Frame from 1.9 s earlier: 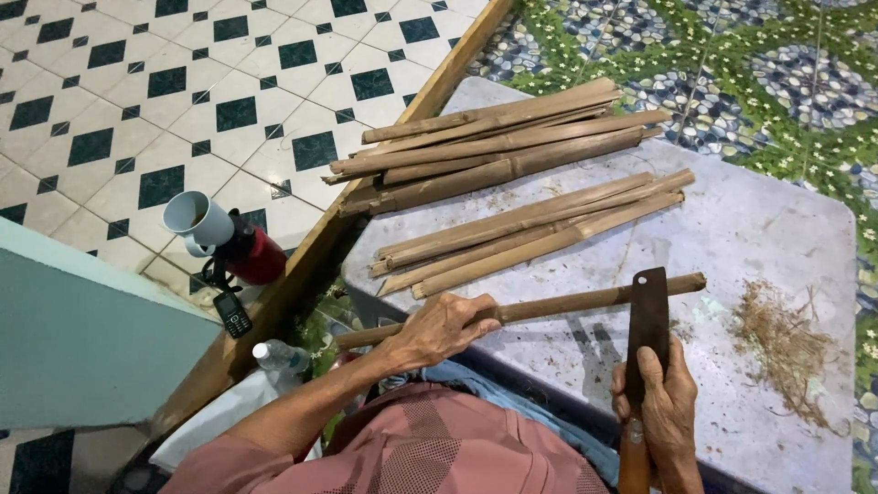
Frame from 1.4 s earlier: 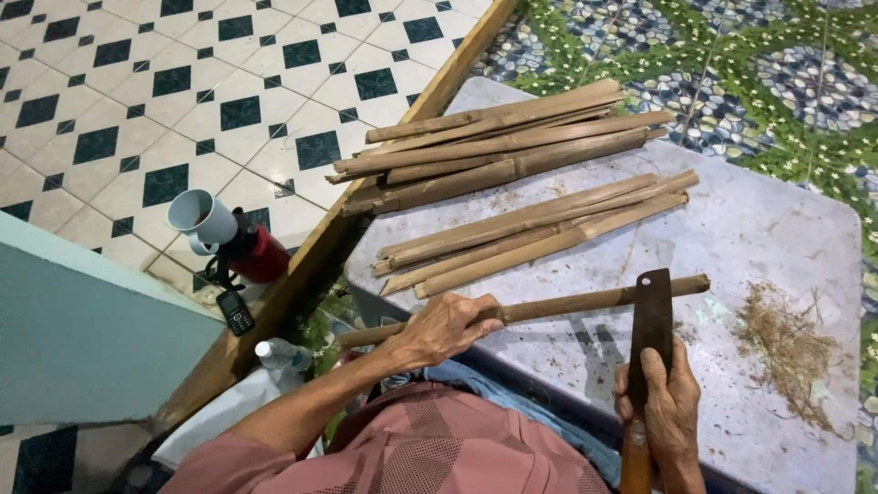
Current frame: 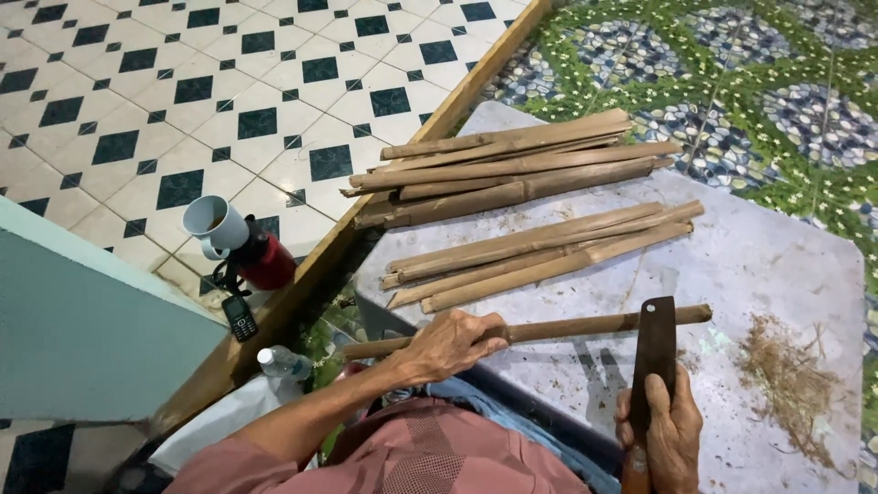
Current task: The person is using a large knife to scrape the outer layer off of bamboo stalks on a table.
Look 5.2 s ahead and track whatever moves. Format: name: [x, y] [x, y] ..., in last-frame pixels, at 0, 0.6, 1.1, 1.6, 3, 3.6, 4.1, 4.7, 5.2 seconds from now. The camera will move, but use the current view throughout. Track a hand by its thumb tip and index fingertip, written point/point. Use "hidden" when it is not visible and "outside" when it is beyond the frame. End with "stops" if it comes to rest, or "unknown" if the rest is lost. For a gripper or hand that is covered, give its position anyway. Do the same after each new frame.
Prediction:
large knife with wooden handle: [648, 409] [646, 405] [646, 405] [618, 430] [568, 434] [574, 426] [626, 418] [646, 420] [602, 426]
split bamboo stalk: [527, 332] [531, 330] [530, 330] [556, 338] [587, 349] [588, 342] [560, 349] stops
left hand: [504, 343]/[501, 339] [501, 343]/[499, 336] [502, 342]/[501, 336] [518, 348]/[510, 353] [532, 360]/[517, 377] [541, 355]/[527, 370] [528, 354]/[523, 370] [522, 355]/[520, 374] [526, 353]/[521, 366]
right hand: [652, 372]/[646, 373] [650, 374]/[654, 361] [647, 374]/[650, 373] [616, 386]/[616, 339] [568, 390]/[564, 342] [564, 380]/[563, 327] [625, 375]/[623, 331] [648, 374]/[649, 332] [598, 382]/[598, 338]

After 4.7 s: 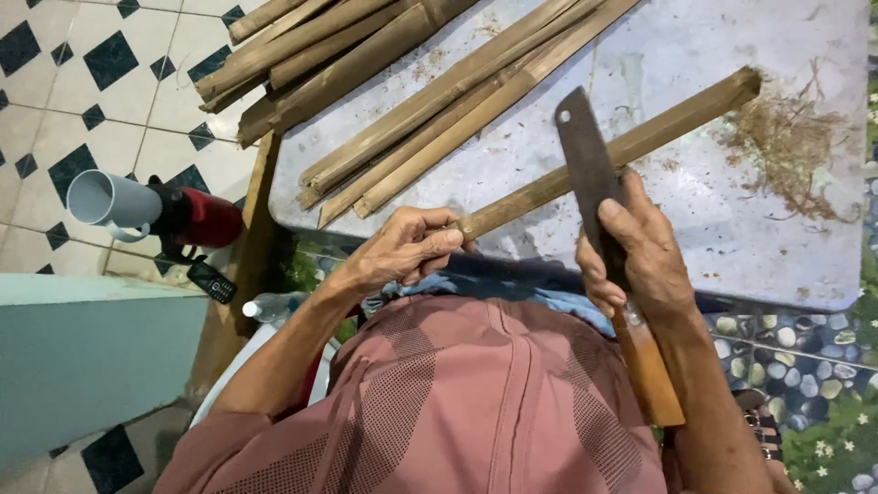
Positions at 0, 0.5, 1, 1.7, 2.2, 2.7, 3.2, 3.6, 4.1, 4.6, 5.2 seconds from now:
large knife with wooden handle: [615, 255] [568, 278] [602, 272] [565, 280] [642, 264] [572, 287] [566, 293] [621, 271] [574, 278] [652, 246] [693, 240]
split bamboo stalk: [501, 211] [507, 206] [495, 212] [503, 201] [424, 99] [481, 194] [512, 203] [502, 212] [513, 203] [492, 210] [477, 213]
left hand: [463, 233]/[468, 255] [468, 229]/[468, 244] [453, 238]/[452, 244] [463, 223]/[461, 219] [396, 177]/[404, 172] [457, 222]/[464, 216] [475, 229]/[468, 233] [469, 235]/[458, 240] [475, 227]/[470, 229] [462, 229]/[455, 229] [449, 224]/[443, 225]
right hand: [606, 204]/[602, 151] [552, 234]/[545, 180] [579, 219]/[560, 185] [539, 221]/[525, 249] [651, 197]/[626, 197] [556, 227]/[529, 219] [541, 238]/[513, 248] [603, 204]/[577, 195] [554, 226]/[529, 211] [650, 185]/[623, 191] [700, 177]/[668, 181]

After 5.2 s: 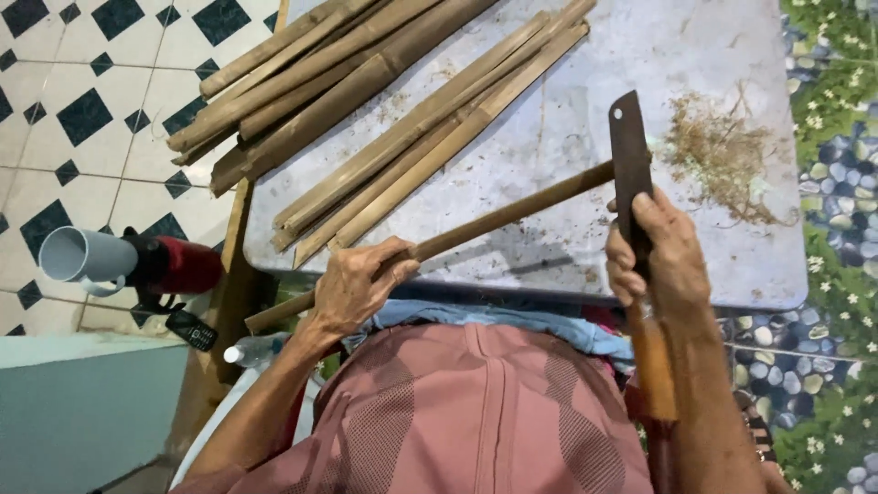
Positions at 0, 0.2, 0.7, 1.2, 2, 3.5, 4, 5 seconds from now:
large knife with wooden handle: [641, 254] [549, 296] [571, 280] [558, 289] [636, 259] [534, 304] [565, 290] [569, 284]
split bamboo stalk: [442, 243] [461, 234] [451, 241] [456, 243] [460, 234] [471, 246] [460, 251] [457, 252]
left hand: [416, 256]/[410, 257] [427, 257]/[426, 257] [426, 262]/[424, 273] [427, 261]/[431, 269] [436, 282]/[417, 274] [443, 261]/[432, 284] [431, 272]/[425, 285] [433, 265]/[419, 291]
right hand: [639, 196]/[613, 201] [530, 241]/[506, 245] [548, 223]/[533, 237] [538, 236]/[517, 240] [638, 199]/[632, 162] [506, 266]/[495, 208] [546, 248]/[529, 233] [550, 234]/[535, 243]

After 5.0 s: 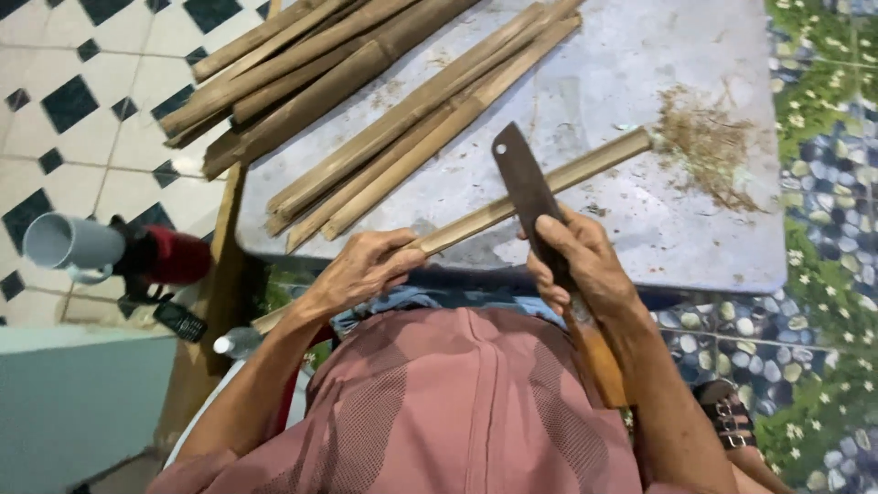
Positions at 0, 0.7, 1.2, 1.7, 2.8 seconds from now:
large knife with wooden handle: [558, 265] [539, 283] [556, 269] [517, 288] [585, 250]
split bamboo stalk: [450, 233] [454, 213] [450, 216] [473, 214] [443, 223]
left hand: [427, 246]/[413, 272] [437, 223]/[434, 241] [430, 226]/[424, 242] [432, 234]/[430, 247] [409, 239]/[408, 253]
right hand: [540, 216]/[525, 226] [516, 236]/[493, 228] [534, 217]/[522, 226] [497, 245]/[474, 245] [576, 199]/[556, 212]

